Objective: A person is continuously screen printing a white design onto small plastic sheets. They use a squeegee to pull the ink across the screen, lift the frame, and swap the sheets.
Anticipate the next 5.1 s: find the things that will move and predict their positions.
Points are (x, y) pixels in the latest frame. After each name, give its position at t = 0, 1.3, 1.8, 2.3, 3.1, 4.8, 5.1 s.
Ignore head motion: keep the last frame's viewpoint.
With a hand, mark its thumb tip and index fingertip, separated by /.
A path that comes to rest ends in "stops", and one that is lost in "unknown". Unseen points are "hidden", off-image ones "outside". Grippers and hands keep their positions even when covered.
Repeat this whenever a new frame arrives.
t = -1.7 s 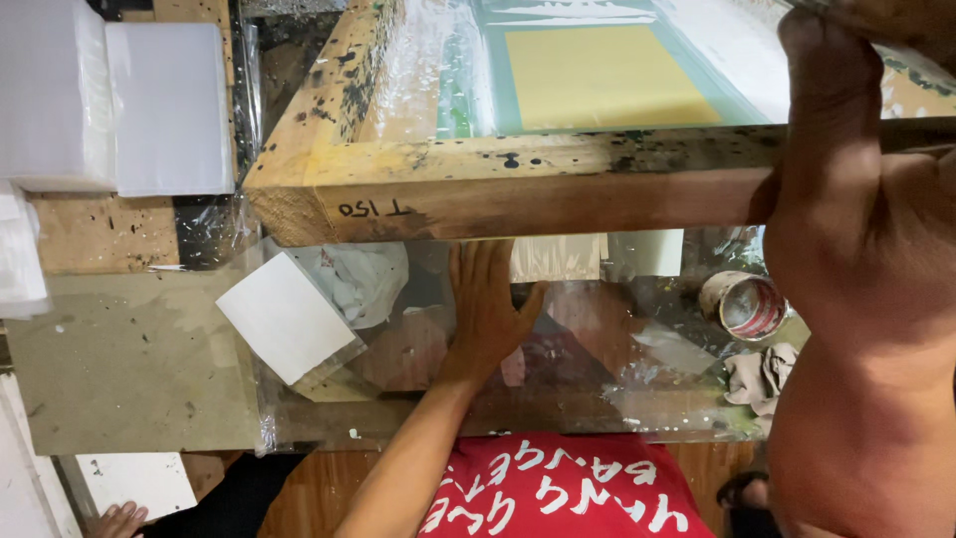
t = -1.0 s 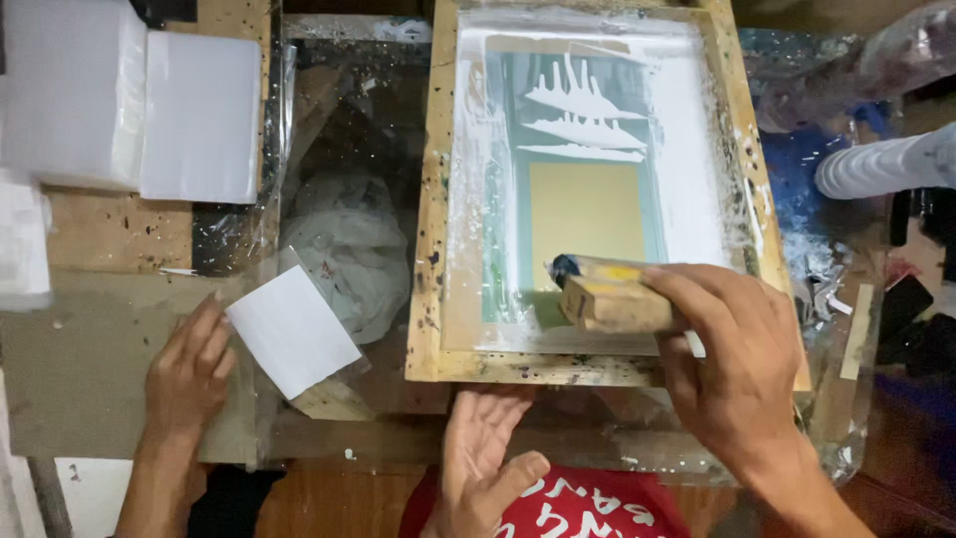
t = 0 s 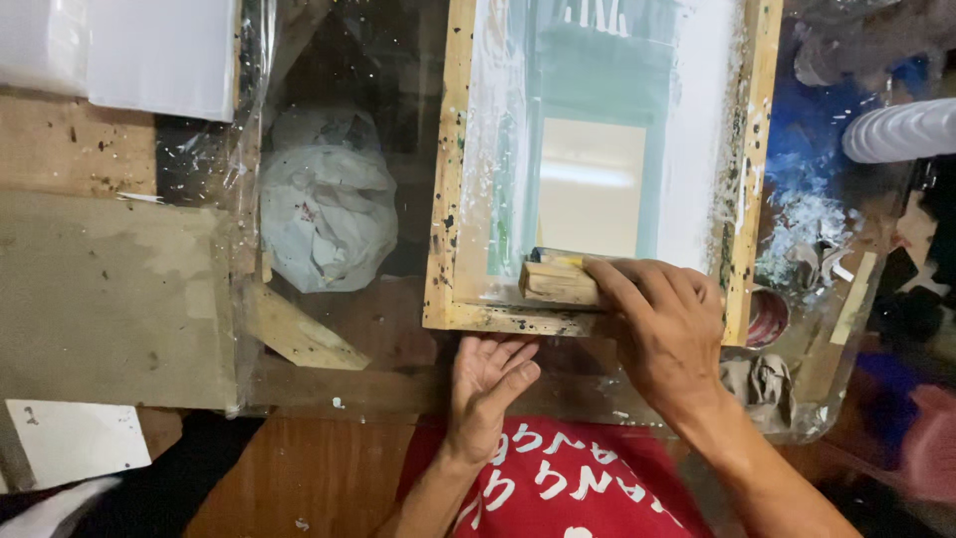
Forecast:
wooden screen printing frame: (597, 142) (586, 139) (576, 160) (577, 147) (581, 156) hidden outside
wooden squeegee: (597, 281) (572, 243) (579, 78) (566, 222) (585, 149) hidden outside
small plastic sheet: hidden hidden hidden hidden hidden (610, 193) (644, 196)
left hand: (536, 378)/(511, 334) (519, 327)/(513, 332) (523, 328)/(517, 333) (517, 325)/(513, 335) (517, 328)/(518, 337) (520, 120)/(518, 144) (536, 111)/(528, 138)
right hand: (578, 330)/(595, 276) (582, 265)/(565, 222) (588, 119)/(575, 62) (578, 240)/(558, 204) (588, 168)/(580, 126) unknown

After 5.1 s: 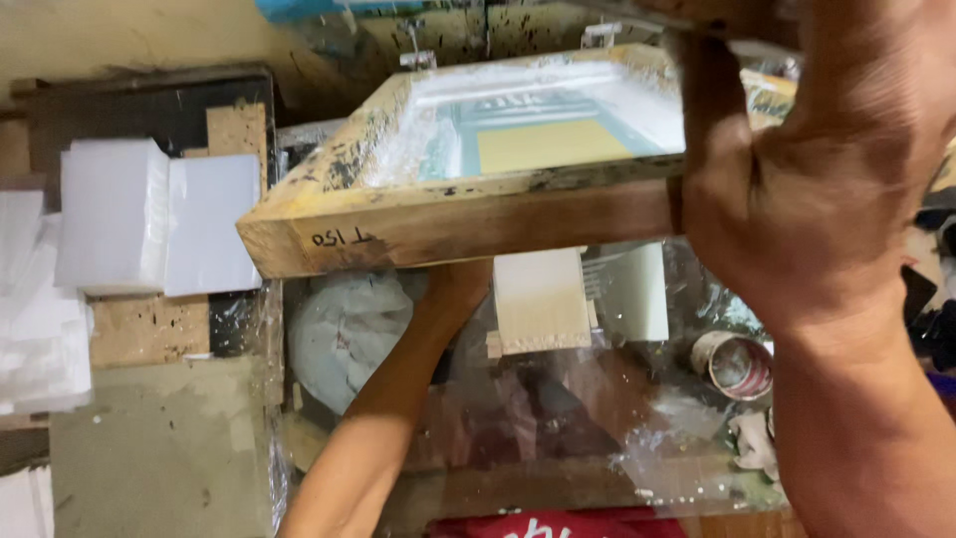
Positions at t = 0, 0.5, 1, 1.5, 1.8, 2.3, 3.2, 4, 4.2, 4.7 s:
wooden screen printing frame: (545, 149) (560, 200) (529, 240) (556, 253) (563, 261) (564, 256) (543, 237) (538, 247) stops
wooden squeegee: (732, 18) (669, 111) (633, 336) (538, 165) (473, 129) (535, 179) (549, 344) (529, 214) (515, 199) (541, 336)
small plastic sheet: hidden (454, 336) (301, 400) (301, 400) (301, 400) hidden hidden hidden hidden hidden
small plastic sheet: (539, 296) (557, 341) hidden hidden hidden hidden hidden hidden hidden hidden
left hand: (486, 234)/(485, 256) (383, 323)/(376, 320) (404, 451)/(364, 428) (535, 445)/(491, 427) (207, 491)/(249, 434) (538, 445)/(515, 441) (527, 451)/(499, 445) (530, 450)/(501, 446) (514, 438)/(513, 430) (516, 420)/(512, 420)
right hand: (708, 41)/outside (697, 129)/(733, 83) (645, 370)/(656, 341) (572, 195)/(538, 163) (480, 143)/(461, 123) (547, 199)/(526, 169) (564, 356)/(541, 332) (529, 222)/(522, 202) (531, 217)/(508, 186) (560, 355)/(531, 319)

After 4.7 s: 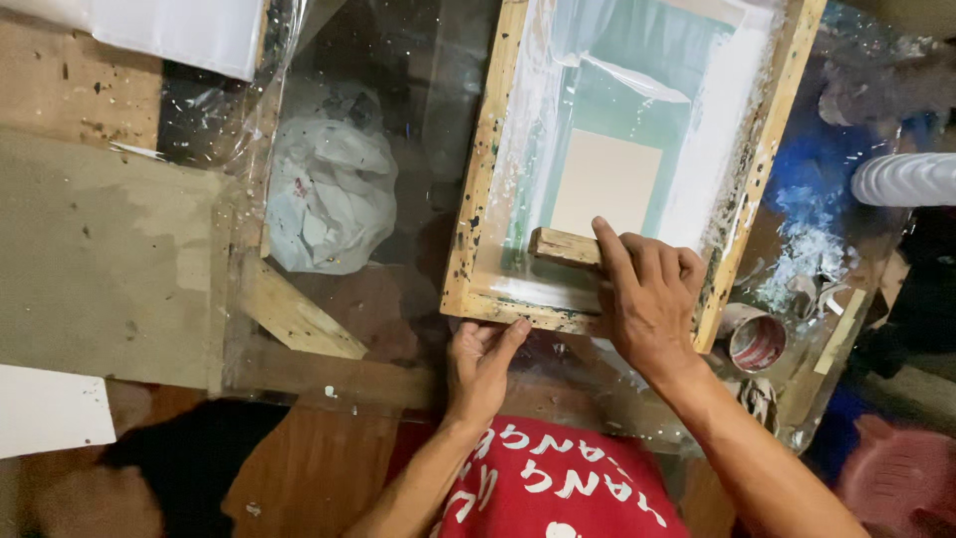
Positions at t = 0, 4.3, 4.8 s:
wooden screen printing frame: (620, 149) hidden (738, 153)
wooden squeegee: (600, 254) hidden (849, 309)
small plastic sheet: hidden (372, 223) (171, 335)
left hand: (530, 330)/(516, 328) (244, 216)/(228, 198) (466, 374)/(424, 327)

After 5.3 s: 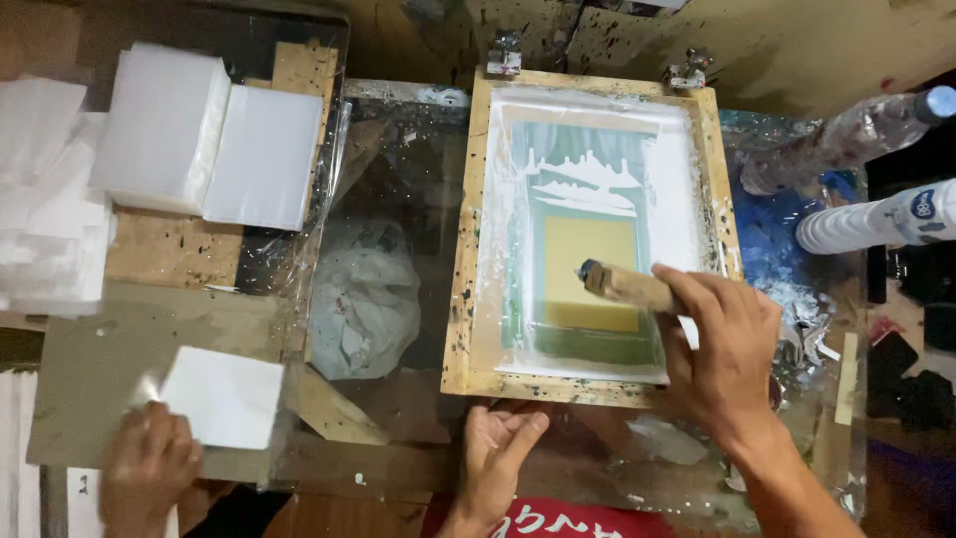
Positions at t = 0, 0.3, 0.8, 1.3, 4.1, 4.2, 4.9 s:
wooden screen printing frame: (595, 239) (589, 238) (589, 242) (589, 242) hidden (632, 188) (585, 232)
wooden squeegee: (650, 291) (612, 158) (592, 272) (594, 351) hidden (806, 162) (582, 328)
left hand: (540, 426)/(509, 429) (534, 414)/(539, 422) (537, 422)/(510, 431) (541, 412)/(514, 428) (582, 349)/(542, 299) (587, 356)/(545, 317) (533, 404)/(521, 391)
right hand: (669, 320)/(664, 276) (614, 178)/(608, 155) (598, 289)/(588, 265) (609, 369)/(589, 339) unknown

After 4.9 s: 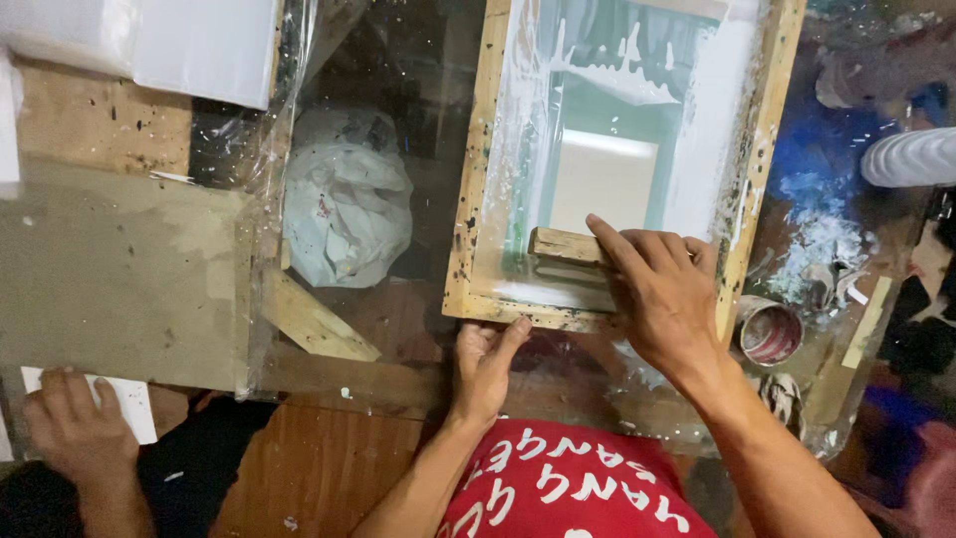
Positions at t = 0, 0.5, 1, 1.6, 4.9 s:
wooden squeegee: (600, 254) (601, 190) (605, 195) (598, 252) hidden
left hand: (532, 331)/(518, 316) (531, 329)/(519, 325) (531, 330)/(521, 324) (531, 331)/(519, 330) (122, 319)/(85, 305)
right hand: (616, 276)/(594, 228) (612, 211)/(601, 166) (605, 234)/(601, 175) (612, 287)/(593, 230) unknown

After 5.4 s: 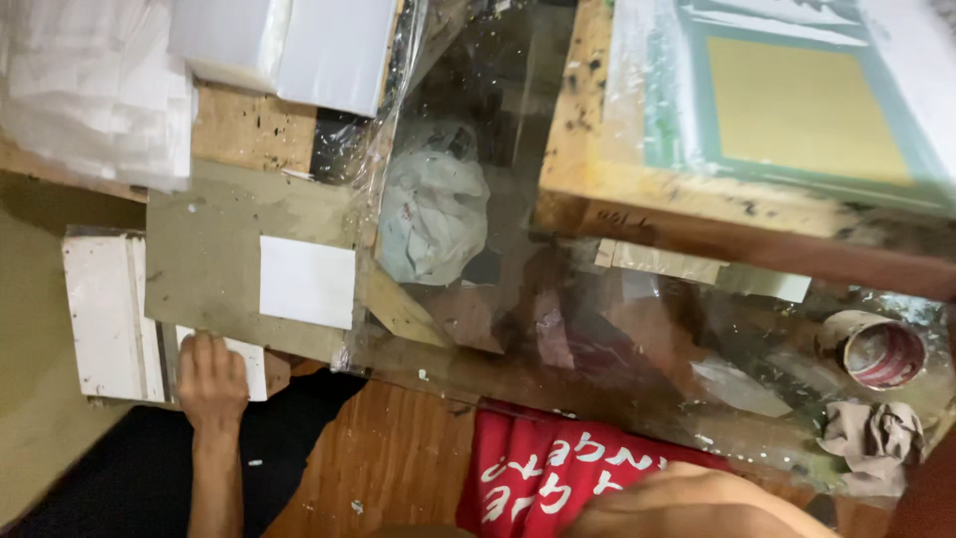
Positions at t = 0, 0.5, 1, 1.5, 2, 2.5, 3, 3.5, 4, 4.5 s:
wooden screen printing frame: hidden (735, 138) (713, 160) (720, 156) (708, 153) (702, 159) (697, 155) (695, 164) (692, 153) (687, 151)
wooden squeegee: hidden (809, 260) (730, 19) (701, 275) (693, 292) (720, 90) (677, 250) (703, 106) (679, 248) (679, 253)
left hand: (224, 353)/(233, 356) (606, 379)/(580, 335) (605, 366)/(581, 338) (607, 360)/(574, 366) (609, 357)/(592, 341) (602, 346)/(588, 338) (601, 329)/(591, 327) (603, 326)/(592, 332) stops

